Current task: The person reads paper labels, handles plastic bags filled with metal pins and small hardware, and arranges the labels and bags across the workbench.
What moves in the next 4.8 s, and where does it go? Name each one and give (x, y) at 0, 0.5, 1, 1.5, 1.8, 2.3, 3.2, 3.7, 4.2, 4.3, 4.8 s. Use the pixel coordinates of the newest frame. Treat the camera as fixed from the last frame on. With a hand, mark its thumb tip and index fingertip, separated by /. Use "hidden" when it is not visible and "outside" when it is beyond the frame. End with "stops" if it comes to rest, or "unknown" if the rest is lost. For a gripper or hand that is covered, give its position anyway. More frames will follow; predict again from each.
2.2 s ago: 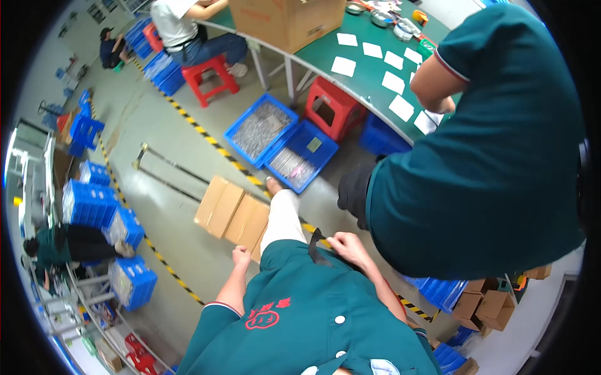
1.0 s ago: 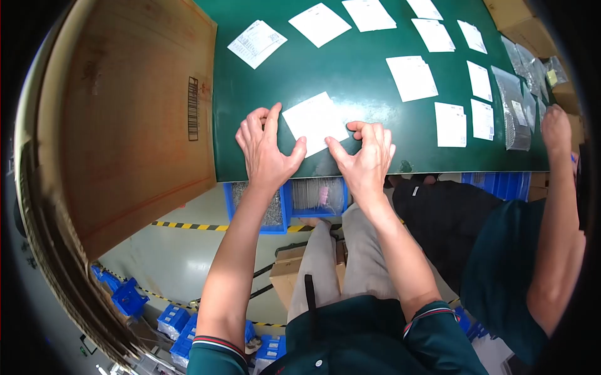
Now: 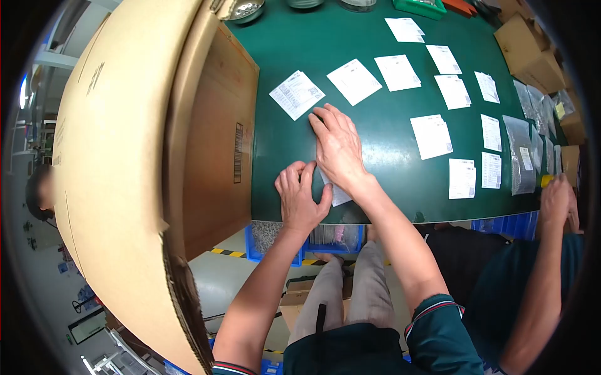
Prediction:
right hand: (324, 134)/(317, 115) (319, 129)/(309, 109) (316, 135)/(309, 113) (319, 132)/(312, 109) (357, 117)/(355, 95) (355, 121)/(355, 99) (390, 109)/(392, 89) (391, 108)/(392, 90) (391, 110)/(393, 89) (395, 117)/(398, 95) (420, 178)/(426, 157)

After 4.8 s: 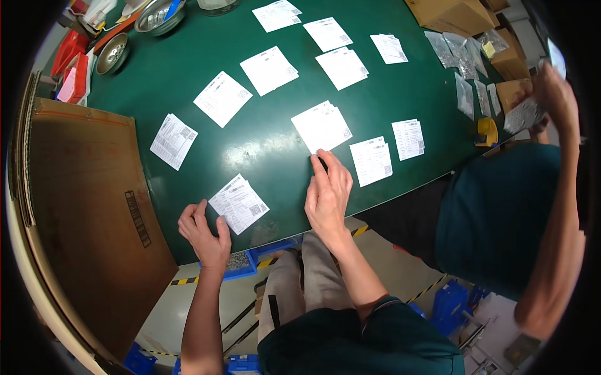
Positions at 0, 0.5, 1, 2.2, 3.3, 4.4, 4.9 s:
right hand: (316, 181)/(316, 158) (317, 183)/(315, 161) (353, 209)/(360, 187) (390, 176)/(402, 162) (304, 77)/(311, 58) unknown

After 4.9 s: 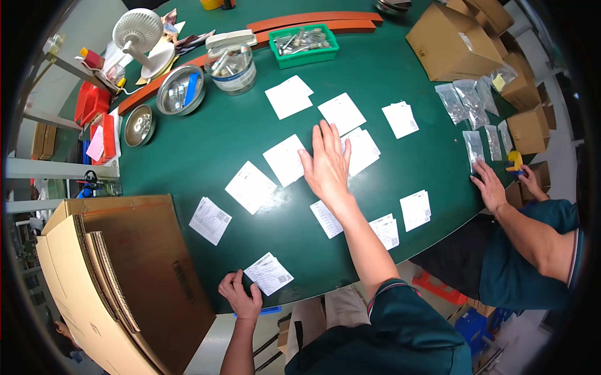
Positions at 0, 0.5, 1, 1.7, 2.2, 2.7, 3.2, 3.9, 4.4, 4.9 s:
stack of white paper labels: (362, 151) (362, 151) (362, 151) (362, 151) (362, 151) (362, 151) (345, 152) outside (428, 356) (468, 335)
right hand: (301, 151)/(319, 127) (318, 156)/(335, 135) (330, 187)/(347, 163) unknown

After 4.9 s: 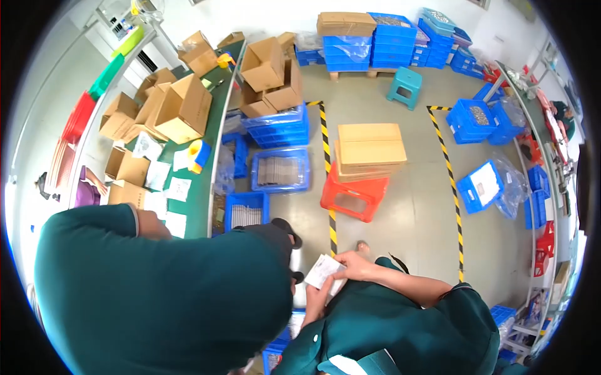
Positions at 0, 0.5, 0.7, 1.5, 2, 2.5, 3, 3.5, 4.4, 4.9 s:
stack of white paper labels: (325, 274) (431, 154) (447, 115) (396, 28) (351, 22) (307, 42) (267, 70) (247, 85) (187, 176) (194, 196)
small clear bag of hardware: (181, 159) (181, 159) (181, 159) (181, 159) (181, 159) (181, 159) (181, 159) (181, 159) (181, 164) (175, 199)
left hand: (332, 277)/(328, 268) (429, 164)/(421, 160) (446, 124)/(439, 122) (401, 39)/(396, 41) (357, 29)/(354, 33) (315, 50)/(313, 54) (276, 74)/(276, 78) (258, 87)/(257, 91) (196, 178)/(198, 178) (203, 195)/(204, 196)
right hand: (332, 277)/(328, 270) (432, 165)/(426, 162) (447, 124)/(442, 125) (400, 33)/(401, 35) (354, 25)/(356, 27) (308, 43)/(310, 43) (244, 51)/(246, 52) (215, 97)/(216, 99) (183, 162)/(184, 159) (178, 199)/(178, 199)

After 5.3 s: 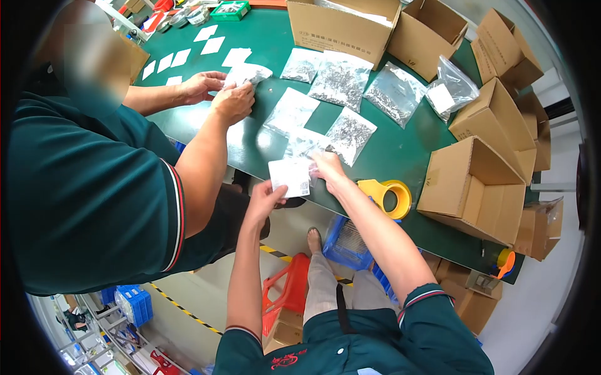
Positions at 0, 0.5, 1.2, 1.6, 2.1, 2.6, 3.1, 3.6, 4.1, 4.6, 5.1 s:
stack of white paper labels: (290, 177) (308, 165) (324, 165) (321, 165) (339, 147) (300, 160) stops
clear zip bag of long metal pins: (463, 196) (463, 196) (463, 196) (463, 196) (463, 196) (463, 196) (463, 196) (463, 196) (462, 201) (450, 194) (475, 194)
left hand: (286, 188)/(288, 188) (304, 175)/(305, 173) (316, 173)/(319, 172) (314, 174)/(317, 171) (298, 171)/(298, 164) (298, 183)/(300, 167) (318, 216)/(318, 200) (405, 293)/(411, 286) (457, 249)/(468, 232) (454, 241)/(467, 222) (435, 246)/(440, 229)
right hand: (310, 155)/(307, 159) (327, 159)/(325, 164) (346, 165)/(345, 167) (343, 164)/(341, 166) (357, 155)/(357, 157) (314, 163)/(315, 166) (390, 241)/(393, 233) (521, 249)/(520, 246) (452, 181)/(456, 190) (440, 181)/(443, 191) (480, 190)/(480, 198)

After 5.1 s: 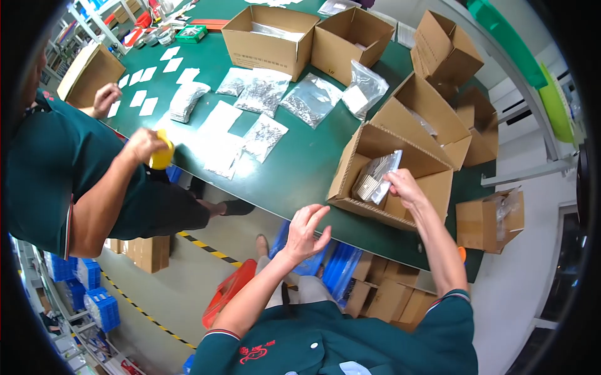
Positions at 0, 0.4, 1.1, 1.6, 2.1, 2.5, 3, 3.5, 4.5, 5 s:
clear zip bag of long metal pins: (377, 178) (428, 180) (255, 264) (253, 268) (272, 275) (270, 288) (262, 300) (271, 312) (274, 176) (277, 178)
left hand: (327, 226)/(325, 206) (372, 241)/(353, 195) (272, 285)/(284, 243) (255, 298)/(274, 254) (265, 309)/(290, 262) (266, 320)/(290, 271) (264, 331)/(284, 281) (272, 327)/(290, 276) (285, 204)/(260, 176) (291, 207)/(259, 176)
right hand: (384, 174)/(385, 182) (453, 165)/(448, 179) (316, 220)/(305, 212) (292, 223)/(273, 228) (330, 227)/(298, 231) (330, 244)/(296, 250) (326, 263)/(285, 268) (337, 276)/(291, 279) (309, 161)/(292, 167) (309, 161)/(291, 166)

